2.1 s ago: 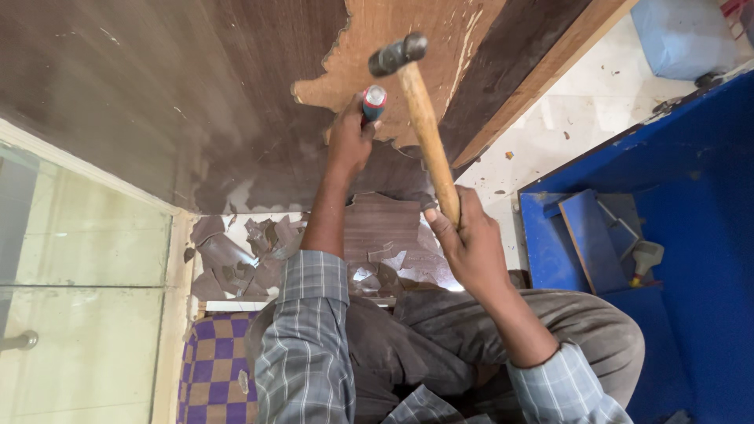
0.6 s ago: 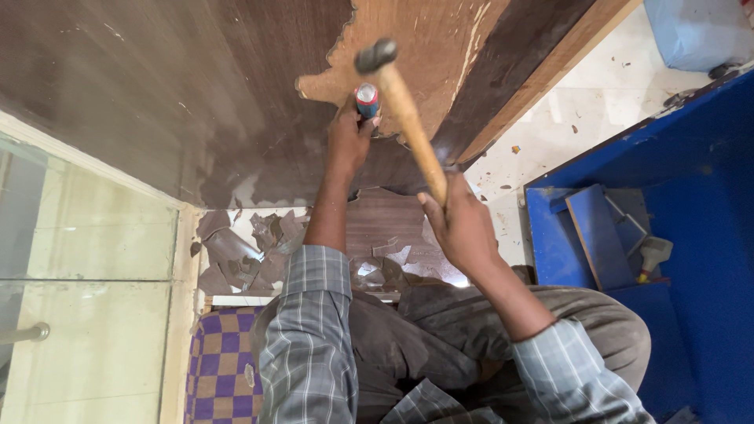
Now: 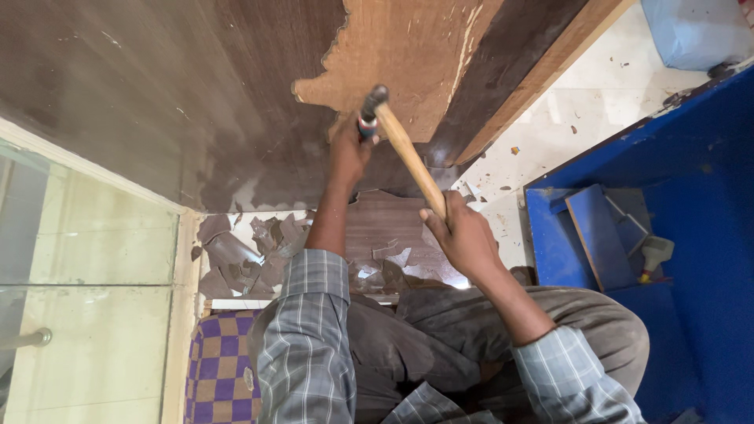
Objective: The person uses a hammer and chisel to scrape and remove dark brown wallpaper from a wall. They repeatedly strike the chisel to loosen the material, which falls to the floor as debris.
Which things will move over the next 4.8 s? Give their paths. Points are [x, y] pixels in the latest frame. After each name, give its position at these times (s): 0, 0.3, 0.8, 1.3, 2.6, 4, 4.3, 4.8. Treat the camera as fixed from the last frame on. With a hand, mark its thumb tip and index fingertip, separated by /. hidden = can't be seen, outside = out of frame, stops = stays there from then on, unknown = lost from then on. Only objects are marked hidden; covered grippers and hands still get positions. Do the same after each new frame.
ball-peen hammer with wooden handle: [411, 159] [457, 209] [492, 232] [486, 235] [446, 181] [447, 182] [441, 184] [455, 163]
chisel with red and blue handle: [366, 130] [395, 160] [444, 179] [377, 120] [392, 132] stops
left hand: [376, 138]/[369, 119] [383, 172]/[391, 146] [441, 183]/[454, 170] [388, 130]/[375, 99] [397, 140]/[396, 119] [402, 135]/[398, 116] stops
right hand: [422, 215]/[442, 211] [452, 244]/[467, 248] [480, 262]/[482, 269] [475, 265]/[478, 271] [456, 244]/[473, 228] [456, 241]/[474, 231] [451, 238]/[469, 232] [457, 228]/[472, 225]

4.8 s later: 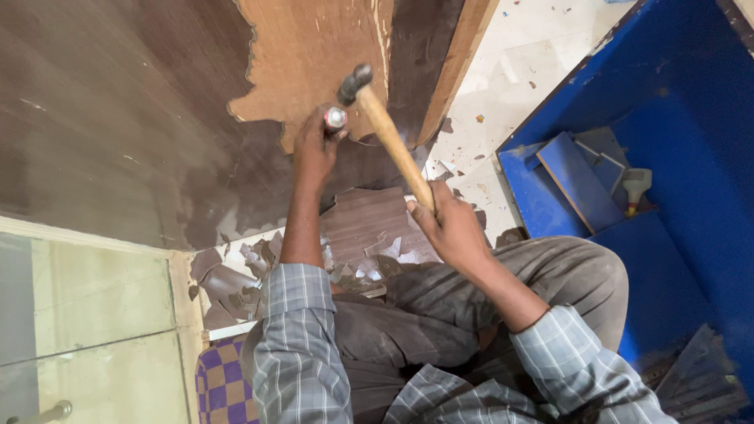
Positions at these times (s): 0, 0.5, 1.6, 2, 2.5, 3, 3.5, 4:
ball-peen hammer with wooden handle: [395, 145] [386, 158] [376, 161] [361, 171] [375, 158] [362, 166] [370, 152] [365, 145]
chisel with red and blue handle: [333, 124] [333, 128] [304, 133] [306, 135] [303, 126] [306, 130] [304, 125] [304, 119]
left hand: [342, 130]/[332, 108] [343, 129]/[334, 112] [313, 139]/[306, 117] [313, 140]/[302, 114] [308, 135]/[302, 109] [312, 137]/[308, 110] [310, 132]/[303, 110] [313, 130]/[302, 104]
right hand: [412, 207]/[428, 201] [408, 219]/[427, 210] [397, 229]/[409, 208] [387, 225]/[401, 209] [397, 223]/[412, 199] [389, 221]/[405, 212] [392, 213]/[407, 205] [387, 209]/[402, 200]

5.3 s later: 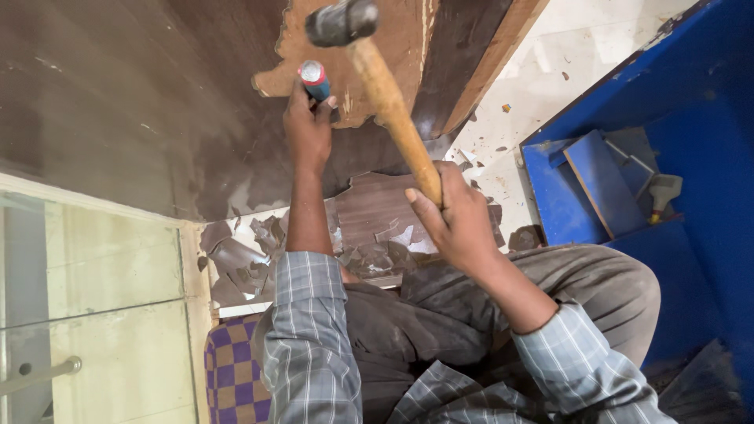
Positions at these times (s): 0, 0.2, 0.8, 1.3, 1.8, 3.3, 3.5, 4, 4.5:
ball-peen hammer with wooden handle: [397, 120] [379, 132] [390, 137] [444, 153] [441, 154] [479, 146] [481, 147] [485, 153] [455, 156]
chisel with red and blue handle: [318, 91] [319, 93] [314, 96] [330, 101] [352, 99] [389, 108] [399, 114] [392, 109] [392, 106]
left hand: [332, 100]/[313, 75] [331, 103]/[312, 75] [331, 106]/[312, 80] [343, 108]/[332, 85] [358, 109]/[356, 87] [397, 113]/[395, 93] [399, 119]/[401, 96] [396, 114]/[394, 93] [395, 113]/[399, 93]
right hand: [412, 193]/[429, 172] [402, 191]/[424, 182] [412, 199]/[429, 195] [445, 208]/[460, 216] [443, 211]/[451, 213] [474, 210]/[483, 199] [476, 212]/[485, 201] [480, 219]/[492, 204] [462, 215]/[475, 200]

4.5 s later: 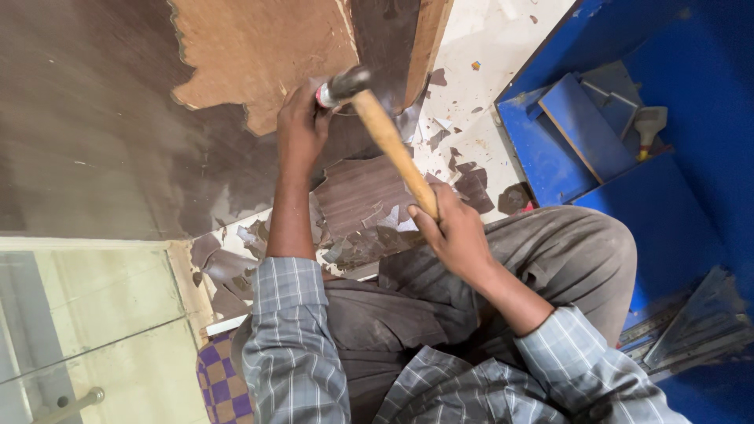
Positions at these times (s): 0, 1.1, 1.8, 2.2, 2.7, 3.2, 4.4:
ball-peen hammer with wooden handle: [392, 146] [399, 117] [395, 116] [374, 123] [362, 120] [352, 137] [368, 146]
chisel with red and blue handle: [322, 99] [326, 87] [309, 96] [309, 98] [309, 105] [307, 111] [309, 136]
left hand: [328, 106]/[325, 84] [335, 97]/[322, 70] [319, 106]/[310, 78] [320, 109]/[309, 83] [322, 113]/[307, 91] [318, 120]/[308, 101] [328, 136]/[313, 123]
right hand: [411, 207]/[423, 188] [410, 191]/[426, 175] [411, 193]/[427, 175] [395, 194]/[417, 192] [390, 194]/[411, 179] [383, 193]/[405, 181] [403, 195]/[421, 183]

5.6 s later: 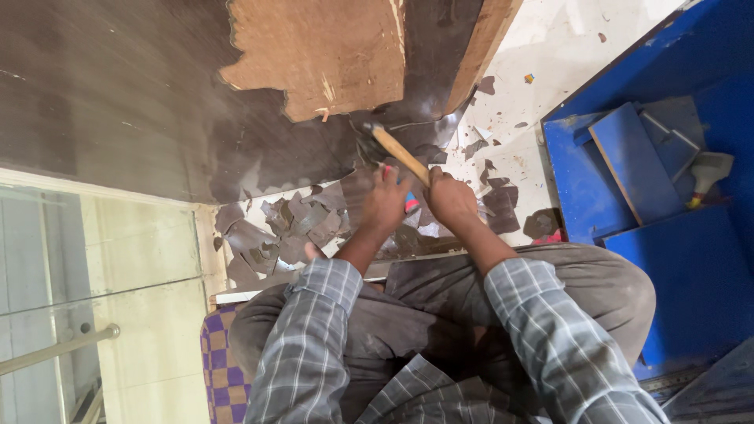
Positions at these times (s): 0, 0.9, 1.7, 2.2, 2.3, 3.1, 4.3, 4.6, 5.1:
ball-peen hammer with wooden handle: [404, 157] [423, 174] [441, 189] [416, 161] [413, 159] [398, 162] [472, 201] [491, 166] [433, 232]
chisel with red and blue handle: [398, 192] [414, 214] [406, 178] [413, 194] [415, 196] [413, 198] [397, 191] [394, 203] [394, 214]
large dark brown wallpaper sheet: [370, 155] [414, 164] [426, 165] [422, 174] [424, 175] [424, 170] [412, 184] [406, 189] [399, 190]
left hand: [400, 199]/[406, 185] [411, 225]/[418, 207] [428, 169]/[417, 168] [431, 194]/[422, 186] [432, 198]/[424, 188] [428, 198]/[423, 186] [417, 190]/[407, 186] [409, 206]/[398, 200] [416, 218]/[398, 205]
right hand: [425, 189]/[437, 181] [439, 200]/[448, 197] [448, 212]/[457, 215] [443, 192]/[442, 175] [443, 188]/[439, 173] [429, 186]/[421, 175] [471, 197]/[484, 209] [486, 193]/[498, 182] [436, 237]/[441, 231]

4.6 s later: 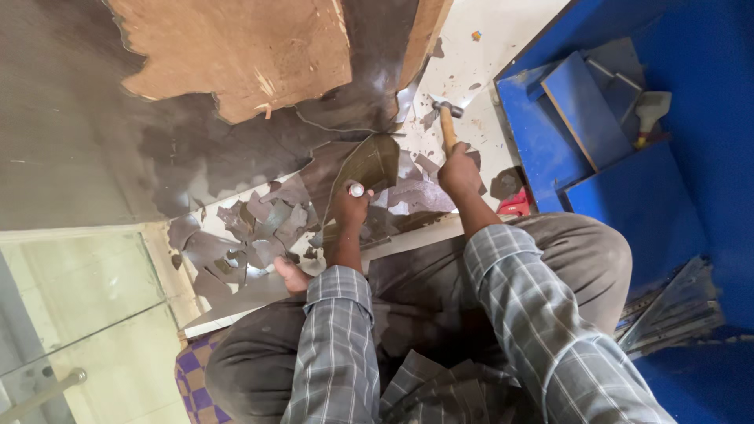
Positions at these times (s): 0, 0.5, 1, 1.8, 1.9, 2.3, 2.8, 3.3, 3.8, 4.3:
ball-peen hammer with wooden handle: [449, 137] [401, 214] [428, 156] [389, 148] [388, 156] [385, 172] [388, 157] [388, 177] [407, 160] [419, 146]
chisel with red and blue handle: [356, 191] [358, 203] [380, 178] [320, 159] [332, 161] [360, 196] [376, 208] [367, 215] [361, 198] [361, 194]
large dark brown wallpaper sheet: [365, 174] [358, 176] [349, 164] [352, 175] [353, 177] [352, 177] [361, 186] [346, 225] [364, 190] [390, 196]
left hand: [372, 192]/[360, 187] [381, 203]/[360, 192] [402, 187]/[386, 181] [329, 164]/[319, 151] [338, 171]/[330, 161] [361, 204]/[361, 195] [373, 201]/[372, 203] [364, 211]/[364, 205] [361, 202]/[357, 192] [364, 196]/[369, 175]
right hand: [448, 167]/[458, 153] [405, 219]/[409, 212] [429, 179]/[432, 169] [416, 174]/[410, 158] [413, 178]/[407, 164] [402, 185]/[401, 179] [400, 166]/[402, 173] [396, 182]/[394, 177] [417, 175]/[418, 175] [420, 155]/[422, 150]

